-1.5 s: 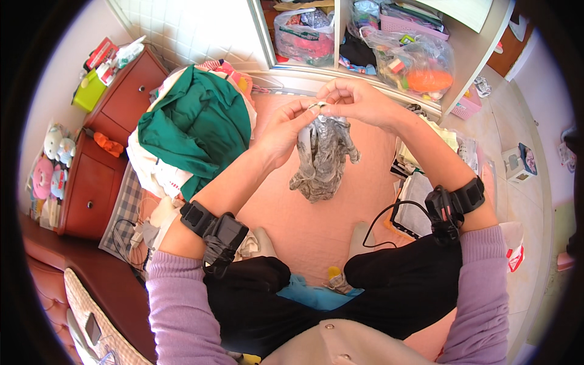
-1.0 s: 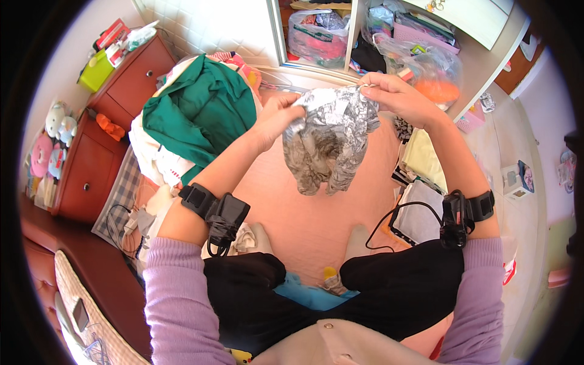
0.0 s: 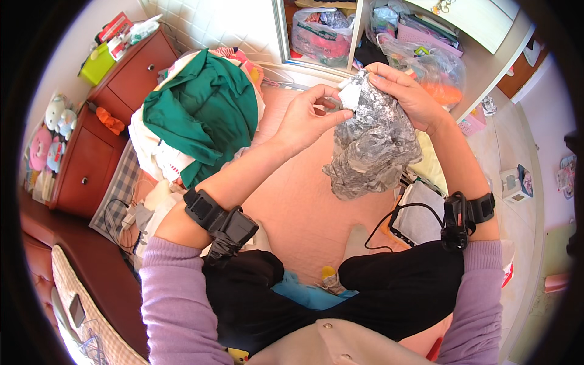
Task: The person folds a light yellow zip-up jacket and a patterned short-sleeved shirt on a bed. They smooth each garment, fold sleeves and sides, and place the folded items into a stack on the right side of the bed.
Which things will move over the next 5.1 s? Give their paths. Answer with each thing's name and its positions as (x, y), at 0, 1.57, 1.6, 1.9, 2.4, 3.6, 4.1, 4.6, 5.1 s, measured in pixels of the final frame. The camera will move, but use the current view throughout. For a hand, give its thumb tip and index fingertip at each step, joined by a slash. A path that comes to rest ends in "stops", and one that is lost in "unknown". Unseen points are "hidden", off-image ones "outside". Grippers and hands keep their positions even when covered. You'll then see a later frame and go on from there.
gray and white patterned shirt: (372, 137) (358, 142) (359, 141) (368, 131) (334, 166) (326, 155) (333, 153) (333, 148) (344, 147)
left hand: (347, 112)/(345, 103) (346, 149)/(353, 131) (343, 154)/(351, 138) (332, 165)/(340, 157) (336, 123)/(339, 122) (325, 121)/(327, 108) (325, 114)/(315, 99) (330, 119)/(331, 112) (329, 119)/(330, 112)
right hand: (371, 76)/(361, 79) (361, 88)/(351, 72) (362, 87)/(351, 70) (385, 67)/(377, 54) (366, 102)/(360, 97) (344, 113)/(335, 106) (335, 125)/(335, 112) (345, 103)/(343, 109) (356, 89)/(349, 99)

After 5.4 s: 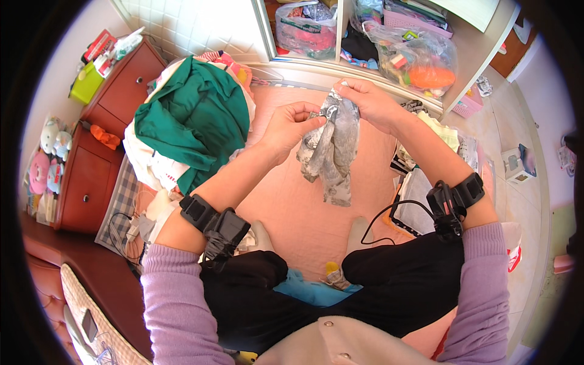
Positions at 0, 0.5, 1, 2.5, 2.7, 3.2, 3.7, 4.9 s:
gray and white patterned shirt: (332, 144) (339, 156) (335, 151) (333, 154) (334, 154) (332, 151) (326, 144) (321, 144)
left hand: (324, 122)/(324, 113) (322, 119)/(324, 115) (321, 124)/(323, 120) (323, 124)/(322, 116) (320, 118)/(319, 114) (315, 110)/(317, 111) (317, 110)/(315, 107) (311, 118)/(314, 95)
right hand: (335, 88)/(331, 97) (328, 121)/(330, 117) (331, 111)/(327, 113) (328, 115)/(328, 113) (328, 119)/(326, 112) (326, 115)/(322, 107) (323, 109)/(325, 104) (343, 94)/(342, 115)

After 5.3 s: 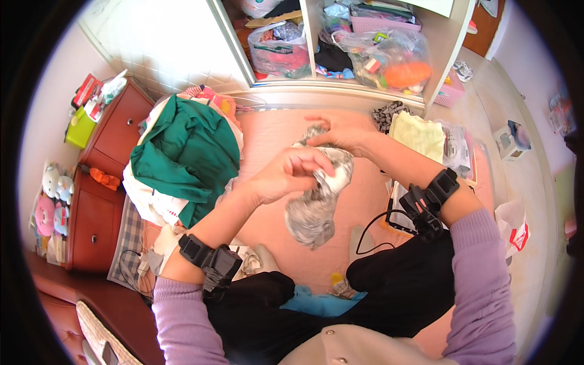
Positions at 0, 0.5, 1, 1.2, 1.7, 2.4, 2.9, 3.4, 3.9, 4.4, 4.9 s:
gray and white patterned shirt: (317, 199) (285, 135) (286, 172) (294, 168) (306, 147) (325, 141) (318, 132) (297, 135) (288, 137) (291, 144) (295, 162)
left hand: (313, 187)/(331, 173) (257, 113)/(276, 109) (278, 130)/(287, 115) (286, 138)/(291, 120) (252, 125)/(256, 118) (272, 120)/(280, 132) (255, 121)/(254, 124) (228, 108)/(226, 110) (206, 108)/(205, 108) (225, 138)/(226, 143) (234, 126)/(238, 130)
right hand: (312, 143)/(307, 121) (309, 147)/(288, 136) (312, 146)/(301, 121) (307, 139)/(312, 138) (313, 127)/(314, 115) (334, 79)/(323, 77) (337, 84)/(331, 83) (349, 119)/(364, 109) (342, 102)/(348, 96) (345, 96)/(345, 101) (330, 100)/(334, 107)

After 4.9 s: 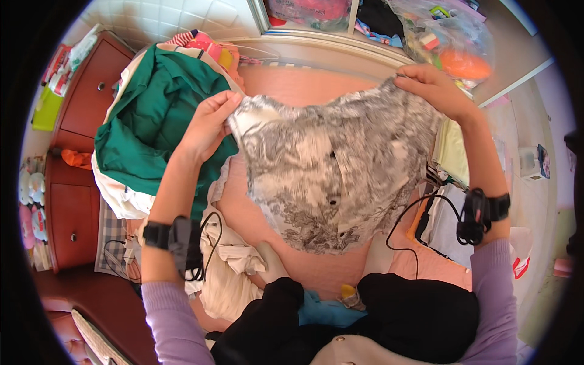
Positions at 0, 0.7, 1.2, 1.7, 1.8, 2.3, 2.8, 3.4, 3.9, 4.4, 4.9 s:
gray and white patterned shirt: (333, 166) (310, 154) (308, 156) (308, 154) (308, 154) (309, 156) (316, 165) (318, 173) stops
left hand: (238, 96)/(243, 102) (279, 216)/(266, 192) (269, 214)/(259, 190) (265, 199)/(254, 187) (266, 201)/(255, 188) (251, 212)/(257, 197) (261, 225)/(270, 213) (292, 241)/(294, 228) (320, 235)/(318, 228) (328, 236)/(327, 229) (307, 188)/(314, 186)
right hand: (397, 83)/(398, 91) (372, 184)/(370, 174) (371, 187)/(369, 168) (381, 174)/(375, 168) (377, 176)/(371, 168) (386, 173)/(381, 170) (398, 186)/(394, 183) (367, 217)/(355, 208) (343, 227)/(343, 221) (346, 219)/(349, 217) (337, 229)/(331, 224)

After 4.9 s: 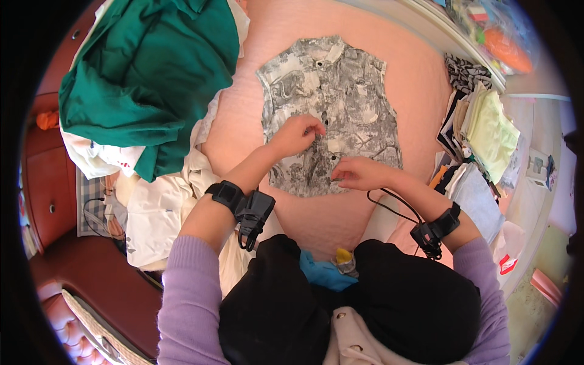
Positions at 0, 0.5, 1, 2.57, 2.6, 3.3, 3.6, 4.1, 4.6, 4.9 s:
left hand: (312, 134)/(321, 132) (288, 179)/(286, 170) (337, 137)/(338, 129) (267, 139)/(258, 124) (267, 140)/(255, 126) (280, 175)/(269, 168) (279, 179)/(270, 172) (279, 182)/(273, 172) stops
right hand: (342, 187)/(336, 179) (344, 149)/(338, 144) (333, 80)/(319, 77) (364, 99)/(357, 83) (361, 102)/(354, 87) (272, 78)/(255, 77) (268, 79)/(263, 79) (271, 74)/(262, 73) (265, 75)/(266, 74) (262, 79)/(267, 77)

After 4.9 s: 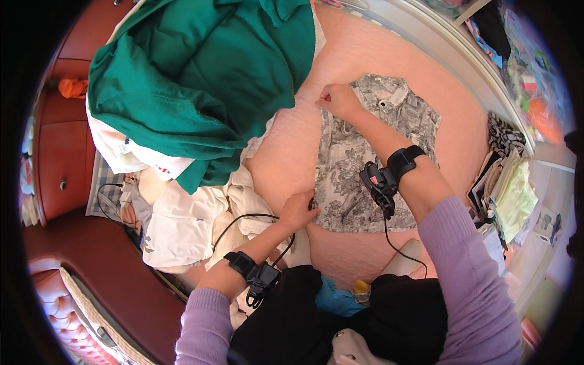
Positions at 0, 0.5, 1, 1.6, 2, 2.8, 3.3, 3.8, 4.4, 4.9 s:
gray and white patterned shirt: (370, 157) (372, 156) (374, 156) (391, 157) (391, 158) (392, 159) (392, 159) (389, 157) (396, 162) (402, 156)
left hand: (319, 212)/(316, 198) (318, 211)/(314, 200) (320, 220)/(312, 213) (365, 222)/(349, 222) (372, 218)/(355, 223) (360, 207)/(361, 189) (364, 173)/(363, 168) (357, 228)/(360, 225) (424, 126)/(430, 112) (423, 113)/(425, 111)
right hand: (319, 103)/(323, 101) (333, 100)/(325, 100) (327, 100)/(328, 102) (363, 99)/(356, 91) (372, 98)/(367, 89) (364, 126)/(352, 107) (381, 231)/(370, 229) (423, 177)/(438, 161) (409, 216)/(419, 201) (415, 220)/(423, 200)

